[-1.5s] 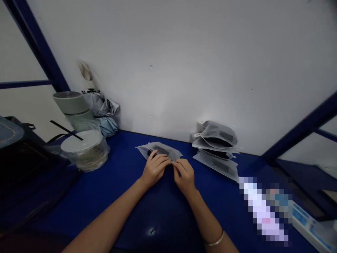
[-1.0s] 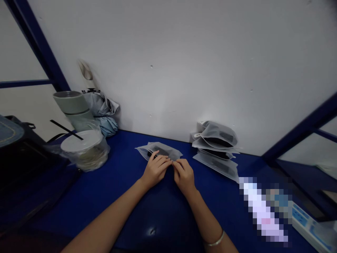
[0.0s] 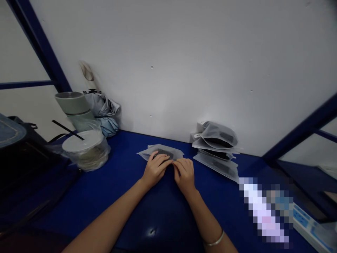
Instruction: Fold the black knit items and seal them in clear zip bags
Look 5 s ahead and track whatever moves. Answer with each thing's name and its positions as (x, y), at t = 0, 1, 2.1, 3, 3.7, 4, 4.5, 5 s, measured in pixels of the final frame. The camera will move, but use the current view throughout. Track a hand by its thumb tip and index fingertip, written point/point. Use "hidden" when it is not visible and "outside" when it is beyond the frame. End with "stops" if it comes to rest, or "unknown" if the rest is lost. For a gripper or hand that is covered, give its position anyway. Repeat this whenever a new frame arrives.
frosted clear zip bag: (162, 152) (165, 153) (172, 155) (172, 155) (175, 156) stops
black knit item: (164, 153) (167, 154) (173, 155) (173, 156) (175, 157) stops

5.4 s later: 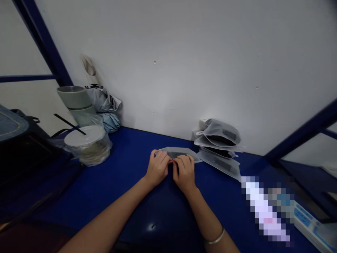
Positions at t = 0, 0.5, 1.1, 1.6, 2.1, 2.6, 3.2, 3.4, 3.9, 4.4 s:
black knit item: (177, 155) (181, 154) (181, 154) (181, 154) (184, 154) (184, 154) (184, 153) (184, 152) (184, 153) (181, 154)
right hand: (175, 162)/(173, 161) (177, 162)/(173, 160) (178, 161)/(176, 159) (177, 162)/(174, 161) (178, 163)/(173, 160) (179, 163)/(173, 161) (177, 163)/(173, 161) (177, 162)/(174, 159) (177, 160)/(179, 154) (177, 158)/(193, 149)

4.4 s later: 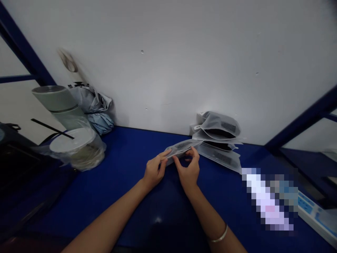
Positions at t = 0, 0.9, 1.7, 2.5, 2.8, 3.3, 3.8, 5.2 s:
frosted clear zip bag: (179, 150) (178, 152) (178, 148) (176, 146) (177, 146) (175, 147) (169, 152) (178, 146)
black knit item: (179, 151) (177, 152) (178, 149) (175, 146) (176, 146) (172, 149) (170, 150) (179, 161)
left hand: (166, 160)/(169, 161) (167, 157)/(173, 148) (170, 158)/(175, 156) (170, 158)/(171, 158) (170, 159)/(170, 159) (168, 156)/(169, 162) (159, 153)/(162, 152) (161, 159)/(175, 148)
right hand: (175, 156)/(191, 145) (171, 161)/(178, 146) (174, 159)/(171, 151) (174, 159)/(171, 151) (174, 159)/(170, 152) (180, 158)/(175, 157) (177, 160)/(172, 158) (186, 154)/(190, 146)

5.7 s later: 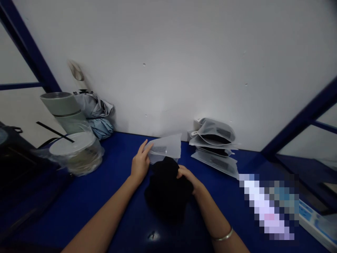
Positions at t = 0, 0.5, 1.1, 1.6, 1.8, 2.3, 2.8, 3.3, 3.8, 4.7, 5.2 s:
black knit item: (167, 188) (169, 176) (171, 162) (164, 172) (162, 173) (169, 173) (172, 173) (172, 203) (172, 204) (170, 209) (170, 209)
frosted clear zip bag: (214, 131) (214, 131) (214, 131) (214, 131) (214, 131) (214, 131) (214, 131) (214, 131) (214, 131) (190, 143) (169, 160)
black knit item: (215, 136) (215, 136) (215, 136) (215, 136) (215, 136) (215, 136) (215, 136) (215, 136) (215, 136) (189, 143) (168, 164)
left hand: (145, 155)/(152, 144) (156, 161)/(163, 154) (162, 152)/(167, 151) (159, 156)/(161, 157) (158, 157)/(156, 160) (155, 154)/(154, 157) (156, 152)/(154, 153) (163, 163)/(163, 172) (176, 181)/(176, 175) (169, 164)/(162, 146) (168, 170)/(163, 156)

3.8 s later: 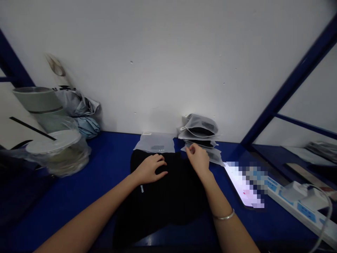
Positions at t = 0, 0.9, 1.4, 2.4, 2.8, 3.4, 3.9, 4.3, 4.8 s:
frosted clear zip bag: (200, 126) (178, 135) (159, 152) (157, 156) (154, 157) stops
black knit item: (200, 130) (177, 135) (159, 156) (162, 158) (158, 158) (156, 157) (153, 155) stops
left hand: (167, 172)/(167, 167) (160, 157)/(152, 140) (158, 161)/(153, 148) (160, 164)/(166, 157) (159, 163)/(164, 159) (157, 162)/(159, 166) (160, 164)/(163, 163) (165, 172)/(168, 171) (162, 166)/(165, 166)
right hand: (188, 148)/(190, 151) (181, 144)/(173, 138) (168, 158)/(162, 150) (173, 161)/(169, 164) (167, 165)/(164, 160) (165, 168)/(160, 165) (165, 166)/(161, 165) (168, 168)/(160, 170) (167, 167)/(158, 166)

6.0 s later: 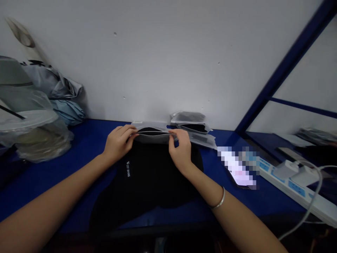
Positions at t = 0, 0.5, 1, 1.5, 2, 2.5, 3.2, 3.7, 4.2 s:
frosted clear zip bag: (153, 136) (152, 136) (148, 136) (149, 137) (151, 138) (151, 143) (149, 136) (148, 133) (143, 128)
black knit item: (151, 134) (152, 137) (148, 138) (149, 137) (153, 138) (152, 147) (145, 149) (141, 156) (138, 162)
left hand: (137, 134)/(139, 133) (142, 138)/(141, 138) (133, 134)/(131, 135) (134, 136)/(135, 136) (136, 139)/(138, 138) (138, 135)/(138, 138) (137, 132)/(134, 127) (133, 131)/(132, 125) (129, 130)/(128, 125)
right hand: (172, 137)/(166, 133) (163, 141)/(158, 141) (164, 141)/(159, 141) (163, 139)/(161, 137) (160, 142)/(164, 146) (162, 153)/(159, 141) (156, 151)/(146, 152) (146, 165)/(139, 167) (144, 169)/(138, 171)

